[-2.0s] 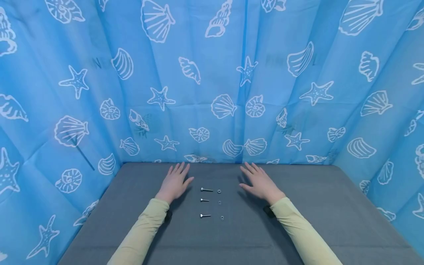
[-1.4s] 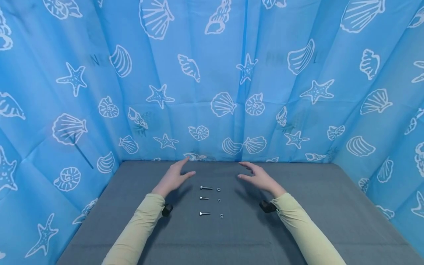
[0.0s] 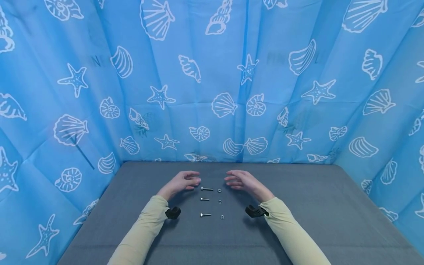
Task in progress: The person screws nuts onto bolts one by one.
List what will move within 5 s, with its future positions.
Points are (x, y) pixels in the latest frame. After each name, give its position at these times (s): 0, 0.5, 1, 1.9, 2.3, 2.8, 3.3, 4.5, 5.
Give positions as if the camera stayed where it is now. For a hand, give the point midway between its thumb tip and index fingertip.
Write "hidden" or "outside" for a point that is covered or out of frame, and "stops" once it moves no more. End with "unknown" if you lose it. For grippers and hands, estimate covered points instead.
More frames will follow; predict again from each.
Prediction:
large silver hex bolt: (207, 189) (207, 189) (207, 189) (207, 189) (207, 190) (207, 189) (207, 189) (217, 179) (220, 180)
large silver hex nut: (219, 191) (219, 191) (219, 191) (219, 190) (219, 190) (219, 191) (219, 190) (223, 180) (226, 180)
left hand: (203, 177) (205, 180) (207, 183) (208, 188) (208, 189) (208, 189) (208, 189) (216, 179) (219, 181)
right hand: (234, 173) (229, 178) (226, 184) (223, 189) (223, 191) (223, 191) (224, 188) (228, 179) (230, 179)

